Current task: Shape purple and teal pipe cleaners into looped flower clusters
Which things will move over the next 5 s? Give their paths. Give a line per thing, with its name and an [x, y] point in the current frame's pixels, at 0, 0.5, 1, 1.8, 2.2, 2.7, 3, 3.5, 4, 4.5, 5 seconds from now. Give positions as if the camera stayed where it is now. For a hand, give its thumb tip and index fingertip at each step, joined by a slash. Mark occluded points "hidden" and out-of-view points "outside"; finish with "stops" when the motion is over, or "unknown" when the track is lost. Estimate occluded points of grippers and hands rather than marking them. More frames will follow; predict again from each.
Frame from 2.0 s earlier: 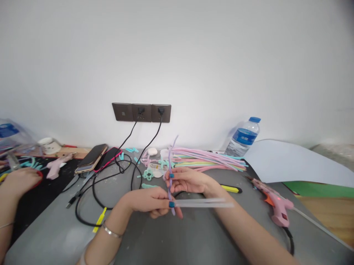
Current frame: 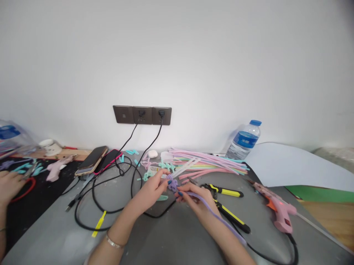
purple pipe cleaner: [202, 202] [190, 194] [180, 191] [181, 181] [181, 192] [179, 187] [177, 182] [185, 215] [164, 167] [168, 169] [167, 168]
pair of translucent glue sticks: [183, 170] [214, 228] [181, 167] [192, 172] [189, 188] [196, 179] [189, 174] [208, 223] [172, 159] stops
left hand: [169, 180]/[171, 180] [179, 220]/[183, 231] [170, 180]/[172, 178] [174, 185]/[175, 193] [173, 194]/[169, 206] [178, 191]/[182, 198] [173, 186]/[179, 178] [176, 216]/[186, 214] [162, 171]/[164, 162] [164, 173]/[167, 165] [165, 173]/[166, 163]
right hand: [180, 190]/[178, 192] [188, 193]/[187, 194] [184, 195]/[181, 198] [189, 186]/[190, 190] [189, 196]/[189, 202] [187, 188]/[187, 194] [189, 190]/[185, 193] [188, 205]/[189, 204] [168, 167]/[168, 171] [174, 166]/[173, 170] [174, 168]/[175, 169]

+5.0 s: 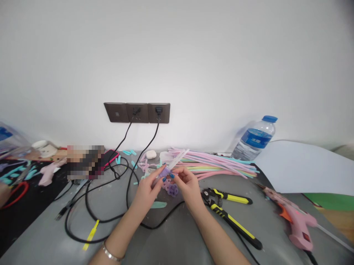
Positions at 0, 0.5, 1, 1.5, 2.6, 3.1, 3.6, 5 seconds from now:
purple pipe cleaner: [165, 172] [166, 173] [165, 173] [168, 174] [170, 182] [168, 180] [172, 176] [169, 177]
pair of translucent glue sticks: [174, 163] [173, 162] [172, 163] [176, 163] [179, 175] [176, 173] [174, 174] [140, 171]
left hand: [163, 179]/[165, 167] [164, 180]/[164, 166] [162, 179]/[166, 167] [164, 181]/[168, 171] [165, 186]/[169, 174] [167, 186]/[165, 172] [160, 180]/[165, 175] [169, 185]/[169, 176]
right hand: [172, 173]/[174, 175] [172, 174]/[174, 175] [174, 172]/[174, 172] [175, 173]/[177, 174] [174, 178]/[170, 176] [172, 175]/[165, 178] [177, 171]/[173, 170] [174, 171]/[172, 170]

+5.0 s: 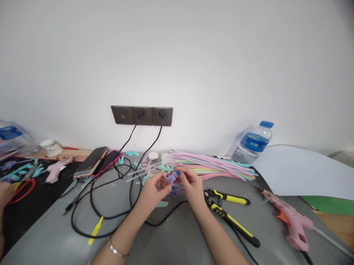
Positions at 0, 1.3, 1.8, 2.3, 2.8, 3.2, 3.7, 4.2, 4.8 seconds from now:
purple pipe cleaner: [171, 177] [167, 179] [166, 178] [165, 180] [167, 184] [167, 183] [169, 188] [167, 181] [168, 183]
left hand: [171, 185]/[171, 177] [169, 181]/[171, 177] [168, 180]/[172, 176] [168, 182]/[172, 179] [171, 187]/[175, 182] [168, 186]/[174, 183] [173, 192]/[177, 192] [172, 184]/[177, 180] [173, 186]/[177, 180]
right hand: [176, 171]/[174, 170] [174, 178]/[173, 180] [173, 181]/[172, 182] [172, 180]/[171, 182] [172, 184]/[170, 186] [173, 186]/[171, 187] [174, 196]/[172, 197] [172, 183]/[173, 186] [175, 183]/[176, 180]

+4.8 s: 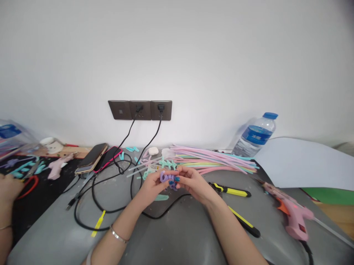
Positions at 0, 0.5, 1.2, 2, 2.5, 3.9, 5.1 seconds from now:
purple pipe cleaner: [168, 177] [168, 180] [170, 173] [170, 178] [170, 175] [176, 174] [169, 171]
left hand: [173, 180]/[177, 174] [172, 183]/[179, 176] [162, 171]/[163, 164] [166, 177]/[168, 175] [166, 175]/[164, 174] [164, 176]/[168, 176] [166, 171]/[164, 170]
right hand: [175, 177]/[176, 174] [173, 179]/[178, 177] [176, 175]/[178, 173] [170, 177]/[175, 176] [171, 175]/[176, 174] [167, 176]/[170, 174] [179, 166]/[174, 166]

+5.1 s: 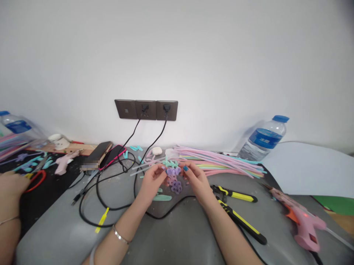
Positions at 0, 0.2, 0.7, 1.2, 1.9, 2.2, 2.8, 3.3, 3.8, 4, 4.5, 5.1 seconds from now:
left hand: [170, 171]/[168, 170] [170, 172]/[167, 171] [170, 174]/[167, 170] [169, 174]/[169, 173] [166, 172]/[165, 172] [166, 172]/[168, 173] [167, 173]/[168, 174] [167, 173]/[171, 172] [166, 173]/[171, 173] [167, 173]/[171, 174] [167, 175]/[170, 176] [167, 176]/[170, 178]
right hand: [184, 167]/[178, 167] [179, 170]/[180, 171] [178, 172]/[179, 171] [177, 171]/[179, 174] [176, 171]/[178, 175] [176, 170]/[179, 174] [175, 171]/[177, 175] [177, 170]/[177, 174] [178, 170]/[179, 174] [177, 171]/[178, 174] [175, 173]/[176, 176] [171, 176]/[172, 172]

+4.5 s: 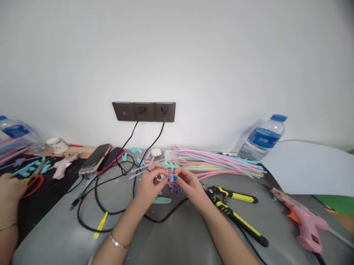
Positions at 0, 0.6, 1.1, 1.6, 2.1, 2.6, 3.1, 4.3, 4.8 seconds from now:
left hand: [166, 177]/[169, 178] [167, 178]/[169, 180] [166, 177]/[169, 178] [167, 179]/[170, 181] [174, 184]/[174, 186] [170, 178]/[169, 176] [167, 179]/[169, 180] [167, 177]/[168, 175] [165, 178]/[168, 176]
right hand: [174, 175]/[175, 178] [170, 178]/[171, 174] [175, 174]/[177, 171] [178, 172]/[179, 169] [177, 174]/[177, 170] [174, 177]/[179, 173] [175, 177]/[175, 171] [176, 174]/[179, 173] [176, 172]/[178, 174]

